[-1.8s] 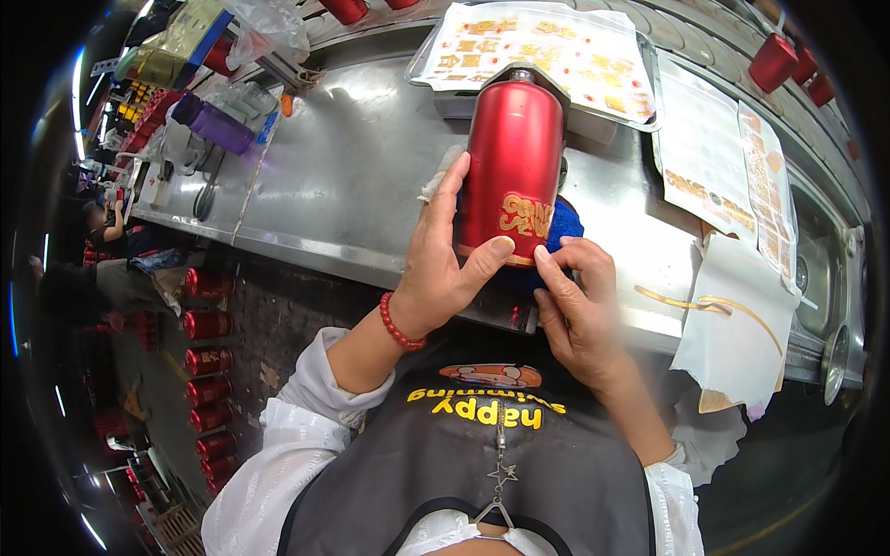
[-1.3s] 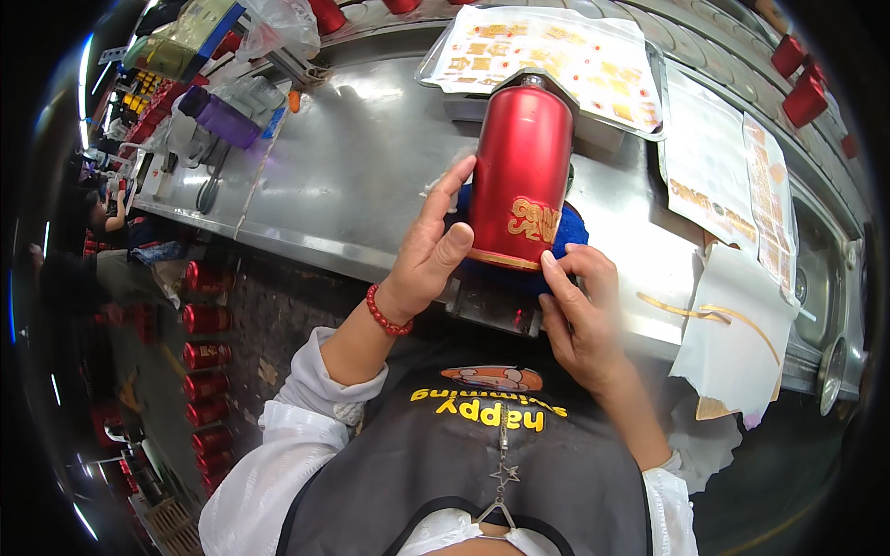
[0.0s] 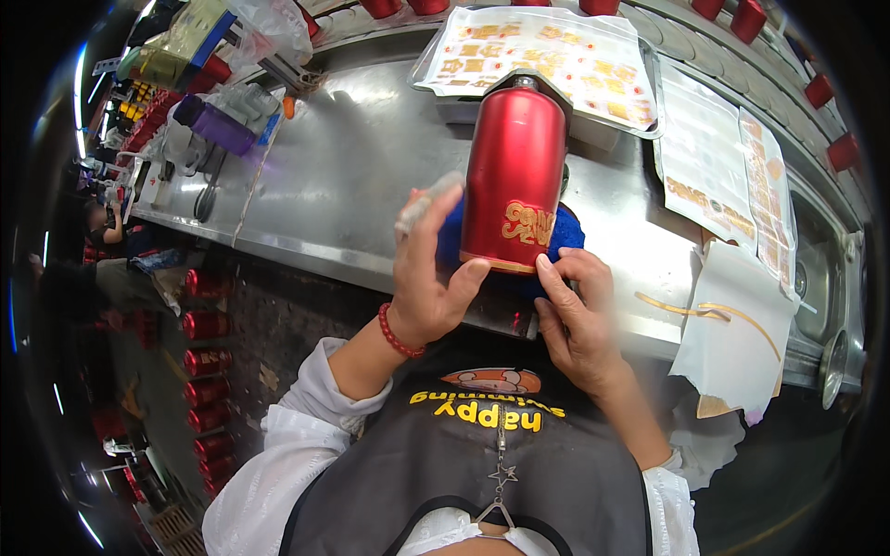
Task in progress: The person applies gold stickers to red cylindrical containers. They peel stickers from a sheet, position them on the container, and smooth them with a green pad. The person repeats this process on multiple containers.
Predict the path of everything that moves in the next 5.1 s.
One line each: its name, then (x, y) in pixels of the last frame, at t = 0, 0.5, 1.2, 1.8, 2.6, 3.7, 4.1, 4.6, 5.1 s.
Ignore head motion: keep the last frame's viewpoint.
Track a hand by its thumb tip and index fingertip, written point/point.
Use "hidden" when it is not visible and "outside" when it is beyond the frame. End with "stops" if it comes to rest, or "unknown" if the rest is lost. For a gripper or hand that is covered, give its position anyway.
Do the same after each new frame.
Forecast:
red bottle with gold decorations: (515, 177) (513, 174) (515, 177) (517, 176) (512, 169) (519, 173) (519, 174) (507, 173) (492, 187)
left hand: (488, 263)/(466, 199) (490, 280)/(514, 273) (500, 262)/(470, 182) (503, 263)/(466, 180) (497, 271)/(506, 213) (513, 268)/(502, 191) (510, 258)/(486, 179) (501, 261)/(455, 176) (484, 279)/(431, 193)
right hand: (546, 301)/(536, 258) (569, 293)/(569, 246) (560, 297)/(542, 253) (559, 300)/(541, 254) (559, 249)/(563, 236) (555, 260)/(557, 253) (556, 263)/(558, 256) (542, 267)/(547, 254) (776, 192)/(770, 180)

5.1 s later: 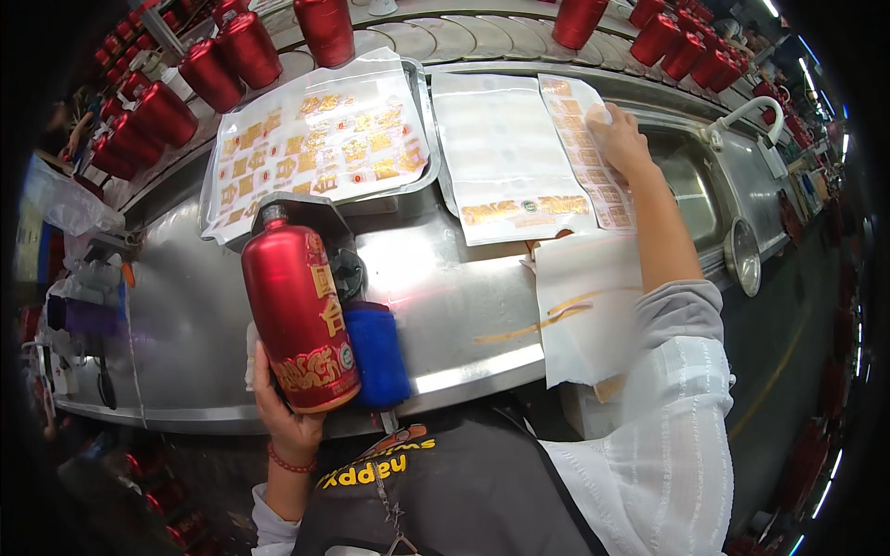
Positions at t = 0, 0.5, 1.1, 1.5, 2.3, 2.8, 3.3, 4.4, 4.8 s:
gold sticker with square seal and script: hidden (625, 109) (517, 132) (340, 351) (298, 313) (298, 310) (301, 303) (299, 311) (305, 296)
left hand: (330, 400)/(254, 343) (338, 404)/(265, 349) (352, 386)/(272, 324) (358, 379)/(268, 314) (339, 417)/(339, 411) (285, 354)/(252, 315) (301, 296)/(259, 251) (277, 289)/(270, 285) (282, 302)/(261, 269)
right hand: (606, 138)/(596, 128) (627, 110)/(636, 117) (538, 136)/(538, 132) (381, 324)/(367, 330) (297, 281)/(299, 266) (298, 281)/(299, 263) (325, 318)/(285, 283) (341, 259)/(302, 235) (309, 272)/(316, 260)

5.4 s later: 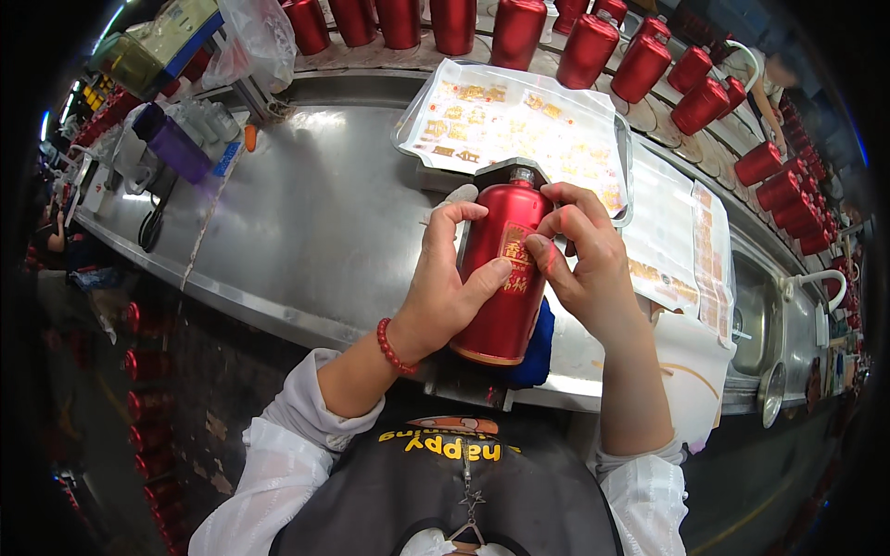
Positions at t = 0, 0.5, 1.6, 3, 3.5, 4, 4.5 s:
left hand: (504, 265)/(478, 214) (509, 247)/(478, 202) (514, 224)/(489, 183) (515, 223)/(494, 175) (512, 244)/(492, 185) (515, 227)/(495, 186) (509, 222)/(494, 181)
right hand: (533, 237)/(546, 234) (531, 235)/(545, 234) (570, 267)/(573, 215) (560, 287)/(527, 247) (559, 290)/(523, 247) (559, 289)/(527, 248) (559, 293)/(534, 244)

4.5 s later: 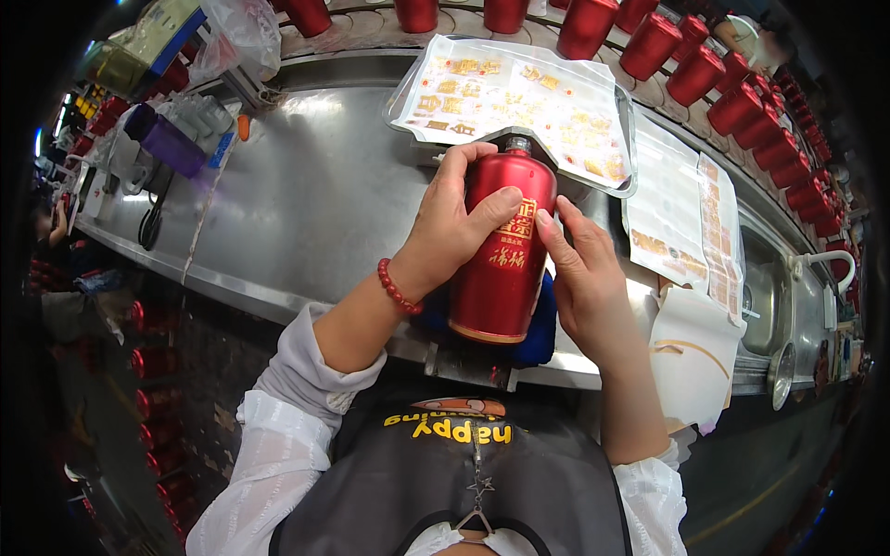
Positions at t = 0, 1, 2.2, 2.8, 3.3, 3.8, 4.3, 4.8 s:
red bottle with gold decorations: (502, 246) (505, 246) (504, 245) (502, 244) (503, 244) (499, 247) (501, 247) (476, 278)
dark green smoothing pad: hidden hidden hidden (526, 277) (566, 295) (473, 207) (592, 195) (626, 221)
gold sticker with square seal and script: (513, 232) (513, 231) (512, 230) (512, 229) (512, 228) (508, 247) (506, 235) (486, 289)
left hand: (507, 194)/(490, 153) (519, 224)/(488, 154) (503, 254)/(475, 161) (483, 332)/(457, 258) (490, 331)/(526, 258) (439, 219)/(430, 163) (505, 125)/(526, 150) (483, 158)/(501, 170)
right hand: (562, 266)/(533, 216) (557, 267)/(527, 218) (564, 266)/(523, 224) (518, 294)/(509, 273) (562, 304)/(571, 286) (479, 210)/(490, 194) (584, 193)/(593, 183) (621, 211)/(622, 196)

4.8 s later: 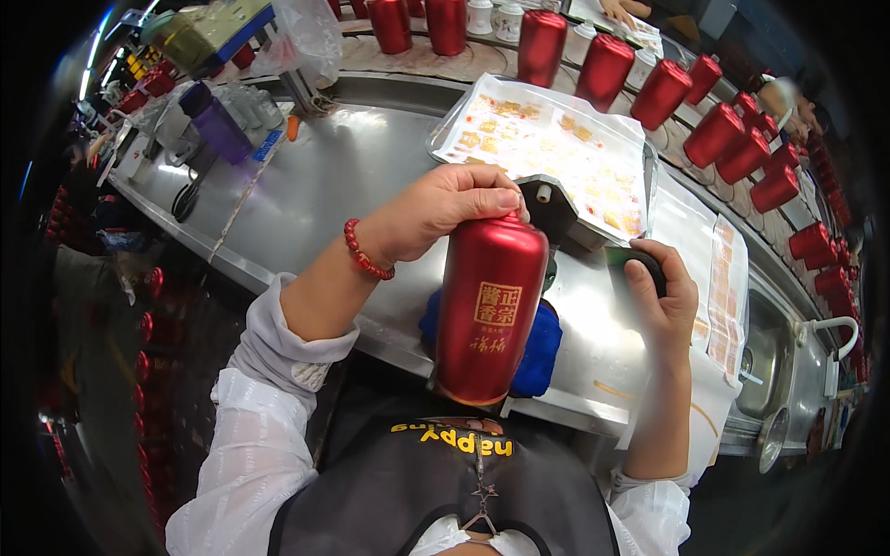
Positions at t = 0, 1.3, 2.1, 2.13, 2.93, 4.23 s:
red bottle with gold decorations: (488, 306) (502, 302) (203, 375) (199, 383) (190, 522) (175, 518)
gold sticker with square seal and script: (495, 317) (506, 312) (231, 372) (224, 379) hidden hidden
left hand: (510, 199)/(524, 212) (531, 198)/(540, 201) (175, 371)/(167, 364) (171, 379)/(163, 376) (174, 525)/(181, 534) (165, 510)/(165, 524)
right hand: (629, 263)/(633, 249) (617, 232)/(595, 188) (566, 148)/(572, 153) (555, 165)/(563, 169) (422, 247)/(439, 237) (391, 193)/(402, 175)

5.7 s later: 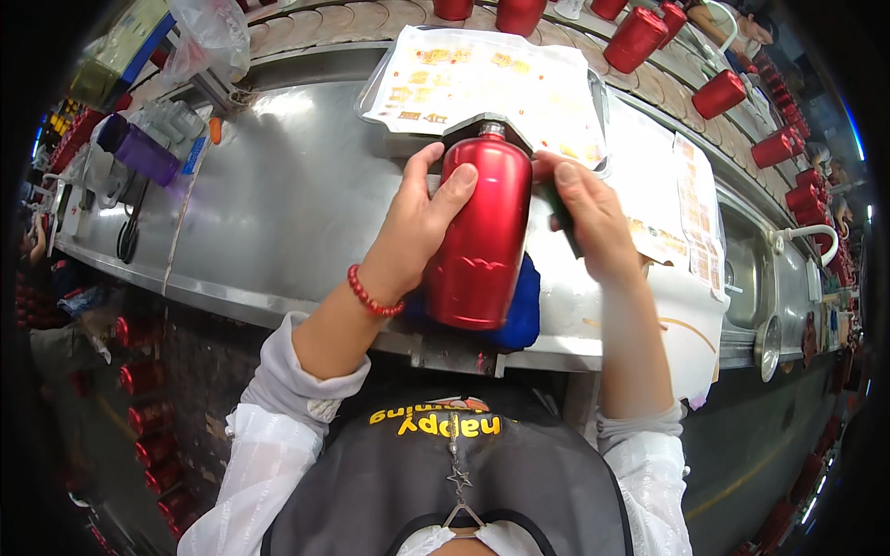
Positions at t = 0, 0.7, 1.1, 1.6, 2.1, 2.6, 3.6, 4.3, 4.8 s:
gold sticker with two large characters: hidden (539, 62) (533, 64) (521, 56) (563, 112) (570, 230) (494, 226) stops
left hand: (459, 160)/(465, 157) (434, 196)/(451, 174) (437, 197)/(450, 173) (442, 202)/(452, 174) (479, 347)/(436, 214) (492, 330)/(442, 203) (457, 209)/(449, 163) (479, 224)/(448, 170) (492, 236)/(446, 169)
right hand: (566, 158)/(537, 158) (554, 64)/(557, 51) (540, 57)/(558, 58) (532, 44)/(542, 41) (591, 99)/(609, 100) (594, 215)/(626, 206) (496, 180)/(517, 165) stops

